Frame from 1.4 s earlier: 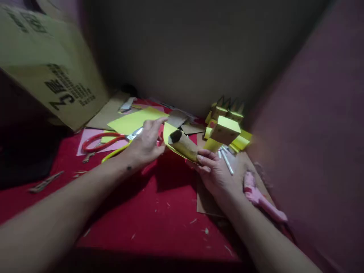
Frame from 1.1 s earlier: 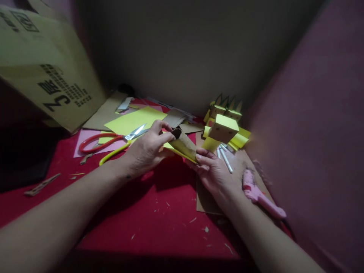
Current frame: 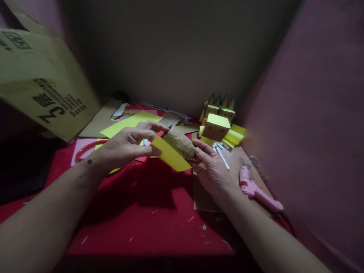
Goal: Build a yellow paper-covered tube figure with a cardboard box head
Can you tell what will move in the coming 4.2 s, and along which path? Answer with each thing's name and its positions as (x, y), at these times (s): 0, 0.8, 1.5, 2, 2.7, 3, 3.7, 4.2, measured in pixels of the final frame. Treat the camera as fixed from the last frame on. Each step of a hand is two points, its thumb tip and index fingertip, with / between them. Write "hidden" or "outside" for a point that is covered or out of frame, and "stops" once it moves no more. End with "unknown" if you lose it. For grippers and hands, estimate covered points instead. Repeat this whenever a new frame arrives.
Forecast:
yellow paper strip: (171, 155) (168, 162) (166, 149) (173, 153) (171, 152) (170, 150) stops
brown cardboard tube: (180, 143) (177, 149) (183, 138) (182, 131) (176, 130) stops
left hand: (163, 150)/(163, 152) (161, 157)/(157, 162) (159, 146)/(164, 138) (171, 145)/(169, 143) (168, 138)/(165, 140) (166, 138)/(163, 129) (165, 137)/(160, 131) (165, 138)/(163, 136)
right hand: (194, 148)/(195, 142) (192, 153)/(194, 138) (193, 145)/(201, 146) (187, 151)/(197, 141) (185, 149)/(194, 140) (185, 145)/(194, 137) (187, 143)/(191, 137) (184, 145)/(188, 143)

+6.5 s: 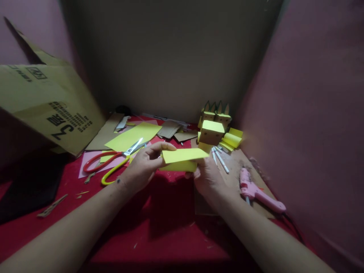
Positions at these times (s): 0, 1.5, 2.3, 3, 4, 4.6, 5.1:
yellow paper strip: (182, 159) (174, 159) (174, 160) (174, 162) (179, 158) (180, 160) (178, 163)
left hand: (175, 160)/(176, 150) (170, 155)/(171, 150) (169, 156)/(171, 151) (170, 156)/(173, 153) (171, 158)/(175, 148) (174, 162)/(176, 150) (171, 166)/(173, 154)
right hand: (189, 156)/(191, 154) (182, 160)/(183, 149) (178, 164)/(185, 152) (180, 165)/(183, 155) (183, 163)/(191, 149) (186, 164)/(190, 152) (181, 167)/(185, 157)

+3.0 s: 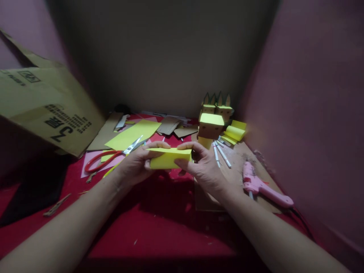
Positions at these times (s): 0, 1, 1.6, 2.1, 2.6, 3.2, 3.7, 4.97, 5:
yellow paper strip: (169, 159) (174, 155) (175, 156) (173, 160) (173, 164) stops
left hand: (166, 153)/(169, 149) (166, 155)/(170, 144) (168, 159)/(171, 146) (165, 163)/(169, 151) (165, 166)/(168, 153) (152, 160)/(160, 153) (152, 159)/(159, 156) (157, 160)/(159, 157) (157, 160)/(159, 157)
right hand: (175, 162)/(178, 151) (178, 160)/(187, 144) (180, 160)/(186, 147) (176, 164)/(182, 153) (176, 169)/(182, 154) (187, 167)/(182, 150) (185, 168)/(180, 154) (179, 167)/(179, 152) (179, 167)/(179, 152)

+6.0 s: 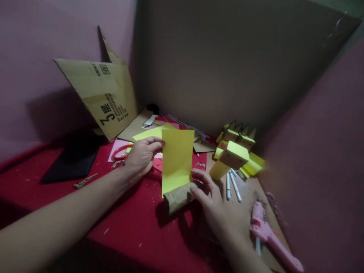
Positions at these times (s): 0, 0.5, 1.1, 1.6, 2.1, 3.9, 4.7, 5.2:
yellow paper strip: (177, 159) (175, 139) (193, 206) (193, 201) (191, 201) (193, 204) (190, 208) (191, 213)
left hand: (166, 145)/(166, 142) (157, 120)/(155, 114) (192, 158)/(188, 154) (191, 159)/(186, 154) (191, 162)/(186, 157) (192, 165)/(186, 162) (188, 166)/(186, 161) (188, 166)/(190, 164)
right hand: (191, 187)/(190, 174) (203, 172)/(200, 168) (210, 168)/(207, 162) (213, 170)/(215, 172) (214, 171)/(218, 181) (213, 173)/(217, 184) (212, 177)/(219, 187) (214, 180)/(212, 174)

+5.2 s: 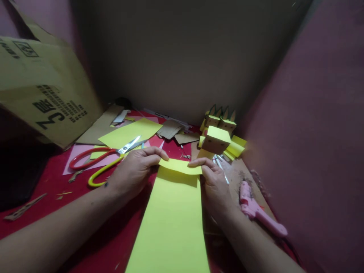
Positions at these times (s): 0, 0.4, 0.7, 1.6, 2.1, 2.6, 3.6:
yellow paper strip: (173, 215) (177, 215) (172, 214) (167, 223) (159, 215) (159, 232) (165, 227)
left hand: (166, 162)/(168, 159) (166, 159)/(170, 162) (176, 160)/(173, 152) (176, 165)/(174, 173) (170, 158)/(165, 163) (179, 171)/(171, 176) (177, 171)/(169, 176)
right hand: (196, 171)/(193, 166) (202, 167)/(195, 169) (191, 166)/(193, 163) (181, 169)/(181, 176) (193, 160)/(185, 160) (178, 172)/(174, 182) (183, 171)/(182, 174)

